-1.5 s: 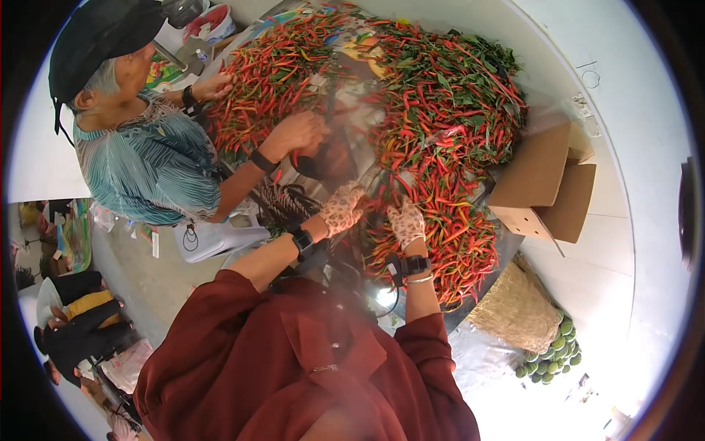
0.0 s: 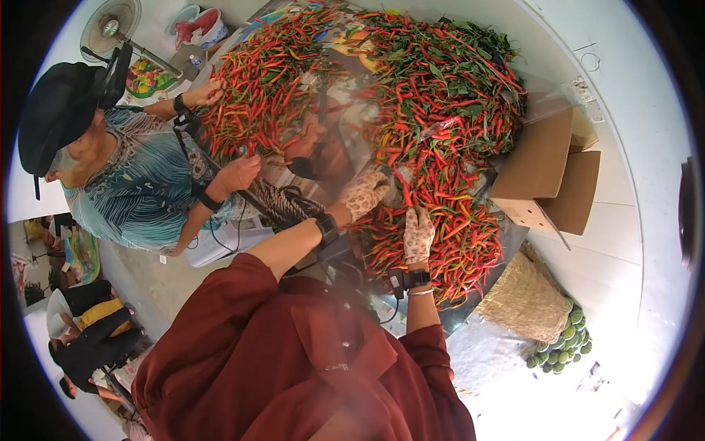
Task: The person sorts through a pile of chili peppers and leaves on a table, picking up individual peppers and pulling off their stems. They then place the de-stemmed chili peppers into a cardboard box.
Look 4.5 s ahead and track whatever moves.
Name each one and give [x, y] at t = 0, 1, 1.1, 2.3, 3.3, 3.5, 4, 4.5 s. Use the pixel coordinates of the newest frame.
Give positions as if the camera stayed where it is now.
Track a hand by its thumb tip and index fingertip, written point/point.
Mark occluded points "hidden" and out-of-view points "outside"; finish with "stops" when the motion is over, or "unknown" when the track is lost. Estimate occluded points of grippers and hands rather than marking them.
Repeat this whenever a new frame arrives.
green chili stem scrap: hidden hidden hidden [327, 199] [397, 226] [386, 224] [294, 217] hidden
left hand: [385, 188]/[385, 182] [316, 186]/[313, 179] [297, 190]/[293, 184] [323, 203]/[323, 194] [394, 229]/[396, 226] [381, 224]/[383, 222] [292, 221]/[291, 220] [326, 199]/[331, 180]
right hand: [412, 210]/[413, 207] [413, 215]/[414, 213] [411, 217]/[413, 213] [445, 219]/[446, 214] [404, 236]/[405, 231] [394, 238]/[394, 229] [401, 230]/[403, 219] [405, 226]/[404, 218]

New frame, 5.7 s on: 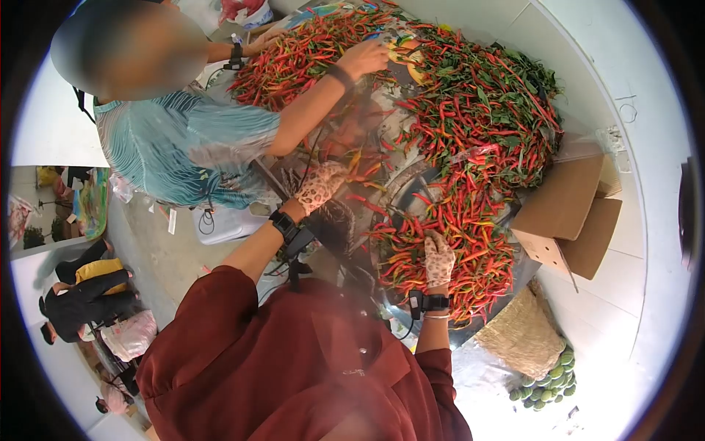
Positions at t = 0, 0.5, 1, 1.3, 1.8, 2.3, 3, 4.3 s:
small bunch of green leaves and stems: [344, 171] [337, 155] [328, 162] [343, 179] [340, 164] [341, 154] [296, 231] hidden
left hand: [338, 181]/[347, 172] [331, 172]/[337, 157] [326, 174]/[333, 158] [340, 189]/[344, 176] [339, 176]/[342, 161] [337, 167]/[340, 155] [298, 235]/[297, 224] [393, 231]/[411, 215]

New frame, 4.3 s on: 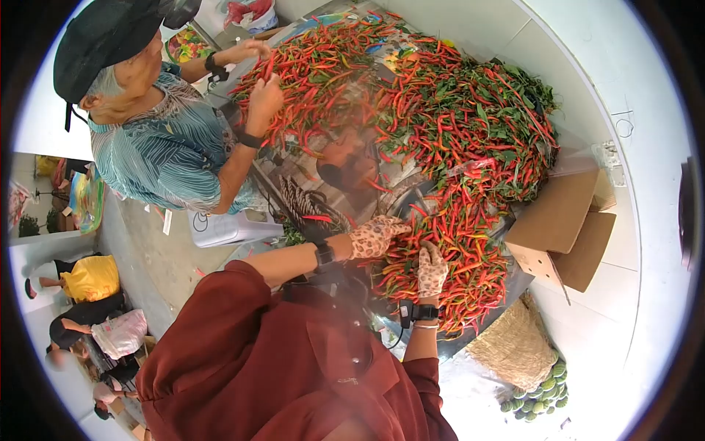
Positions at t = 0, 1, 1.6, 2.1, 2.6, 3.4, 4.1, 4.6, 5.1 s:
small bunch of green leaves: hidden hidden [375, 143] [342, 167] [393, 146] [314, 196] [298, 232] hidden hidden
left hand: [387, 242]/[405, 226] [385, 193]/[387, 184] [378, 153]/[373, 141] [345, 163]/[349, 162] [400, 154]/[392, 139] [313, 187]/[318, 188] [303, 226]/[305, 220] [424, 191]/[438, 165] [419, 171]/[428, 160]

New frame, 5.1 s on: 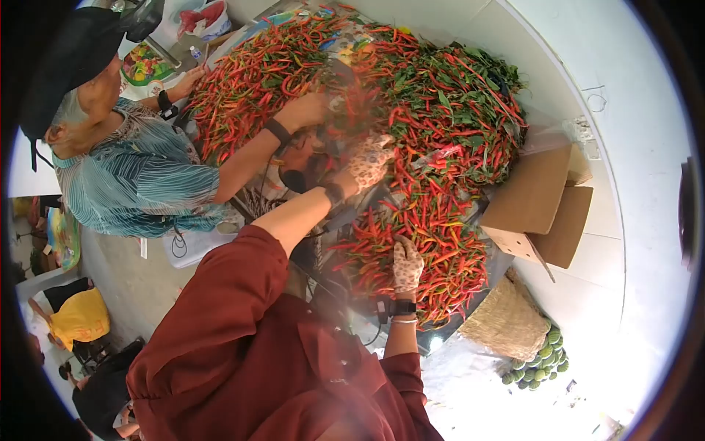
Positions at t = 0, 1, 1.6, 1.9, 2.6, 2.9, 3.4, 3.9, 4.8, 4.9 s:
left hand: [384, 166]/[393, 153] [402, 184]/[411, 162] [359, 165]/[361, 147] [355, 233]/[359, 190] [379, 261]/[395, 251] [384, 254]/[392, 247] [415, 285]/[418, 282] [410, 272]/[413, 267] [294, 256]/[288, 251] [266, 262]/[254, 253]
right hand: [400, 244]/[400, 236] [400, 244]/[399, 237] [399, 246]/[397, 239] [400, 249]/[399, 242] [389, 320]/[385, 315] [389, 318]/[383, 314] [388, 315]/[387, 309] stops

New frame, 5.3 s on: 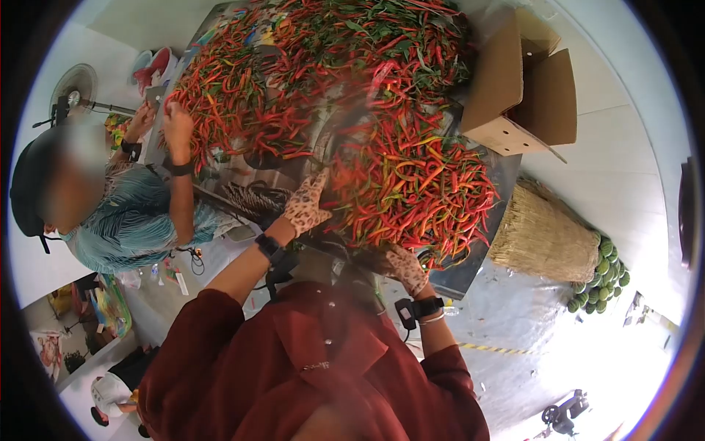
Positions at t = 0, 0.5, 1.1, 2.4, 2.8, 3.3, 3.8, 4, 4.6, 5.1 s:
pile of red chili peppers: [414, 193] [432, 185] [433, 189] [433, 189] [443, 188] [441, 186] [430, 185] [429, 188] [442, 192] [444, 185]
left hand: [328, 214]/[324, 171] [385, 206]/[389, 170] [342, 211]/[343, 189] [372, 192]/[376, 177] [401, 205]/[408, 174] [406, 207]/[409, 176] [351, 213]/[355, 189] [344, 207]/[349, 189] [413, 230]/[424, 182] [412, 227]/[424, 188]
right hand: [389, 258]/[382, 248] [395, 229]/[390, 214] [455, 211]/[460, 196] [402, 255]/[403, 240] [407, 252]/[421, 230] [409, 240]/[426, 220] [408, 236]/[425, 218] [397, 230]/[413, 209] [452, 267]/[468, 256] [438, 235]/[459, 221]

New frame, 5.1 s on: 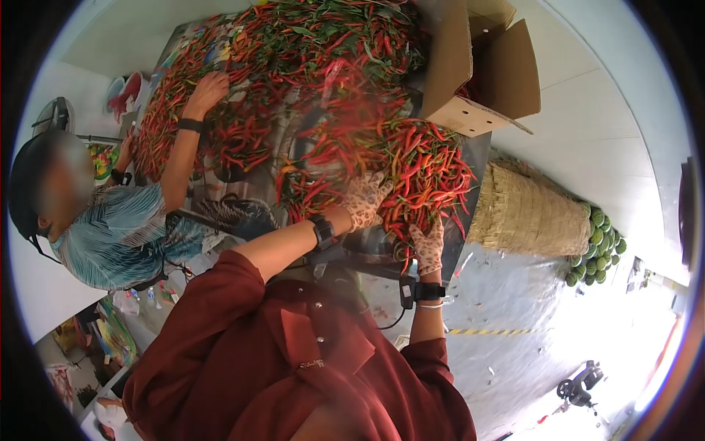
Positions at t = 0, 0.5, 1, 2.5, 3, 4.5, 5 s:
pile of red chili peppers: [410, 174] [405, 170] [399, 175] [398, 177] [398, 179] [358, 175] [343, 179]
left hand: [382, 220]/[389, 179] [369, 217]/[377, 194] [328, 209]/[338, 197] [396, 214]/[395, 185] [352, 209]/[359, 195] [279, 211]/[280, 192] [285, 254]/[278, 209]
right hand: [413, 225]/[433, 209] [412, 214]/[430, 196] [446, 205]/[460, 188] [407, 266]/[424, 248] [404, 236]/[417, 220] [384, 204]/[392, 191] [334, 241]/[337, 202]

